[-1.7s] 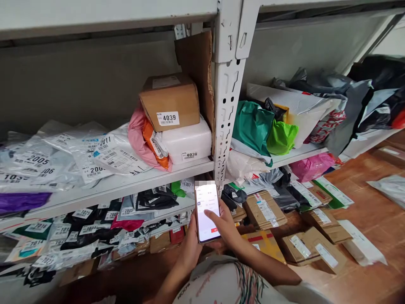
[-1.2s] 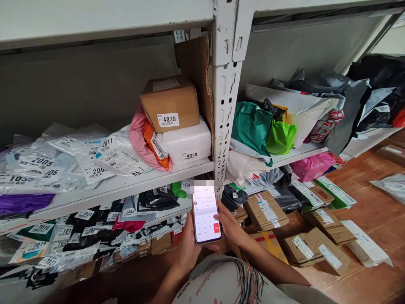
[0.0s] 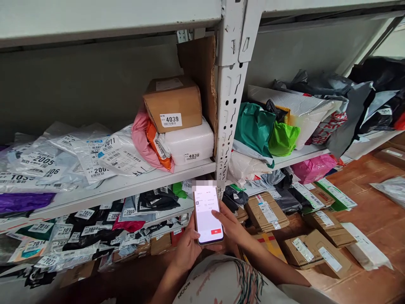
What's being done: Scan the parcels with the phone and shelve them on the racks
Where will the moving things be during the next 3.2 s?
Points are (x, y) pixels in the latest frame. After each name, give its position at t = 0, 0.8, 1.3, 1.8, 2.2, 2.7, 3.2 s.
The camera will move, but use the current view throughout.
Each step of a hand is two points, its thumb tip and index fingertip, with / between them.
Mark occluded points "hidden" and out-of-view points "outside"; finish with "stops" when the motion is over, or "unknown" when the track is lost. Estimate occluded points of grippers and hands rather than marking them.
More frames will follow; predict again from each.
smartphone: (208, 214) (216, 220) (202, 215) (184, 209) (168, 203) (149, 156) (157, 157)
pink plastic mailer: (142, 141) (144, 139) (146, 145) (140, 145) (137, 148) (137, 136) (127, 143)
left hand: (201, 233)/(198, 205) (135, 137)/(140, 131) (142, 132)/(141, 124) (127, 134)/(130, 126) (131, 135)/(138, 146) (147, 137)/(147, 129) (119, 131)/(118, 118)
right hand: (213, 214)/(208, 203) (230, 212)/(217, 210) unknown

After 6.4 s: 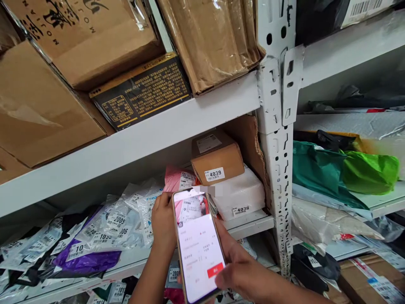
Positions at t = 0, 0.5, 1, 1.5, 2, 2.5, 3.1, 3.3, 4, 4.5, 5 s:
smartphone: (199, 245) (190, 289) (216, 292) (205, 270) (209, 265) (214, 269) (215, 262) (217, 259) (203, 297) (197, 302) (224, 292)
pink plastic mailer: (176, 182) (189, 209) (179, 176) stops
orange plastic mailer: hidden (204, 203) (194, 203) (190, 195) (186, 197) (187, 196) (186, 200) (187, 206) (196, 207) (198, 208) (193, 188)
left hand: (182, 202)/(182, 199) (200, 185)/(192, 190) (185, 192)/(184, 200) (178, 197)/(179, 207) (180, 200)/(182, 206) (178, 198)/(183, 204) (178, 198)/(181, 205) (179, 198)/(179, 207) (180, 198)/(179, 207) (182, 197)/(179, 204) (206, 201)/(204, 199)
right hand: (216, 292)/(200, 213) outside/(186, 259) outside/(208, 255) outside/(202, 237) (224, 295)/(207, 226) (229, 302)/(209, 227) outside/(214, 226) outside/(219, 230) outside/(196, 262) outside/(178, 280) outside/(214, 261)

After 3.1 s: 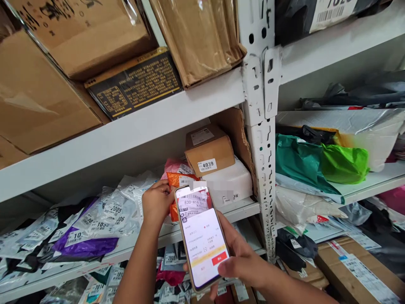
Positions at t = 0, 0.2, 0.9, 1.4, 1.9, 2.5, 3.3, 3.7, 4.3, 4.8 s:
smartphone: (202, 236) (205, 234) (191, 264) (187, 271) (210, 260) (250, 246) (262, 240) (264, 254) outside outside
orange plastic mailer: (179, 187) (180, 193) (188, 194) (188, 196) (188, 176) (192, 196) stops
small flat white packet: hidden hidden hidden hidden hidden (205, 195) (204, 225) (201, 239) (201, 238) (201, 236)
left hand: (172, 187)/(175, 193) (173, 187)/(173, 195) (174, 187)/(173, 195) (176, 186)/(174, 192) (199, 190)/(197, 189) (199, 207)/(202, 207) (192, 263)/(195, 254) (179, 272)/(180, 271) (184, 271)/(181, 271) (182, 270)/(181, 270)
right hand: (217, 278)/(203, 209) (218, 271)/(208, 212) outside/(187, 239) (197, 273)/(171, 256) outside/(203, 238) (271, 276)/(246, 224) (286, 266)/(258, 220) (291, 276)/(251, 231) outside/(221, 273) outside/(218, 273)

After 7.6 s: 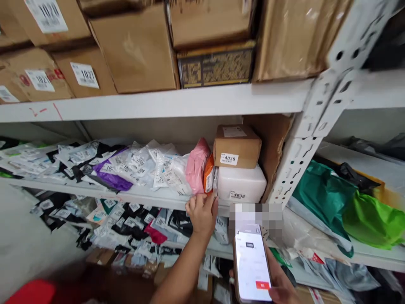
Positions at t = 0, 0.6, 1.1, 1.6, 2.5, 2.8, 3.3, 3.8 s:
smartphone: (252, 262) (204, 266) (210, 274) outside outside outside outside outside
left hand: (215, 205)/(215, 199) (190, 257)/(205, 257) (195, 266)/(206, 265) outside/(219, 296) outside outside outside outside
right hand: (268, 290)/(253, 242) (203, 277)/(205, 256) (210, 269)/(209, 260) (226, 303)/(220, 286) outside outside outside outside

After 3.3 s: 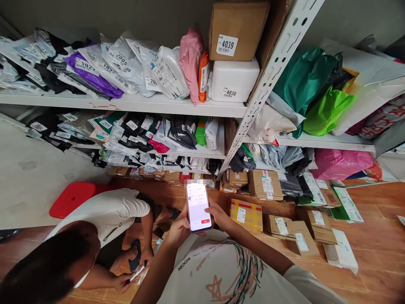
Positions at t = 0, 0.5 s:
smartphone: (199, 206) (207, 206)
left hand: (189, 228)/(194, 196) (199, 226)/(203, 196)
right hand: (205, 211)/(199, 200) (212, 204)/(209, 204)

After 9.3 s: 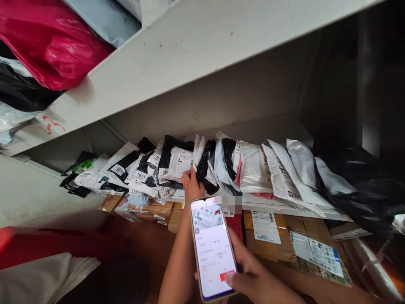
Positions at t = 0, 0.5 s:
smartphone: (214, 248) (227, 252)
right hand: (221, 282)/(213, 223) (240, 287)/(224, 225)

